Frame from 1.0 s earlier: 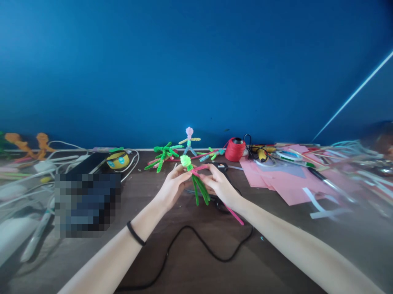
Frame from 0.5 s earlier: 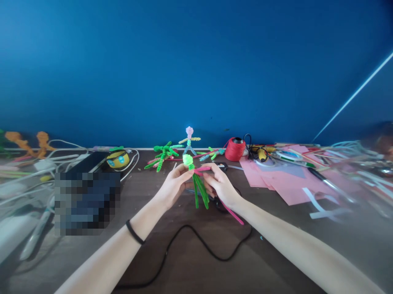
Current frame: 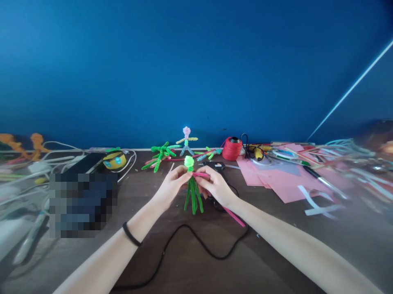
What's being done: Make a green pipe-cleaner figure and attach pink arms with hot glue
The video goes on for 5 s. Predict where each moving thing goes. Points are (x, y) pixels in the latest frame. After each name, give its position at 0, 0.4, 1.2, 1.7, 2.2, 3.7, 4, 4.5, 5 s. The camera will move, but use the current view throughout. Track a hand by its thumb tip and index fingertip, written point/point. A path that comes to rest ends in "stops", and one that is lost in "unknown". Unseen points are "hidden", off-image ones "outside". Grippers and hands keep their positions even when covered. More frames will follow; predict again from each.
green pipe-cleaner figure: (192, 184) (193, 185) (192, 186) (192, 185) (193, 183) (182, 191) (181, 195) stops
pink pipe cleaner: (202, 176) (204, 179) (203, 180) (203, 178) (201, 174) (198, 187) (196, 193) (197, 190) (194, 186)
left hand: (194, 173)/(192, 175) (195, 175)/(194, 177) (196, 175)/(198, 176) (195, 173)/(199, 172) (193, 173)/(193, 174) (192, 179)/(193, 185) (191, 184)/(189, 191) (191, 185)/(190, 192) (188, 184)/(183, 189)
right hand: (196, 178)/(196, 178) (197, 181)/(196, 179) (197, 182)/(196, 181) (198, 180)/(196, 180) (199, 177)/(198, 175) (197, 186)/(193, 188) (196, 190)/(193, 194) (196, 187)/(195, 189) (195, 188)/(190, 189)

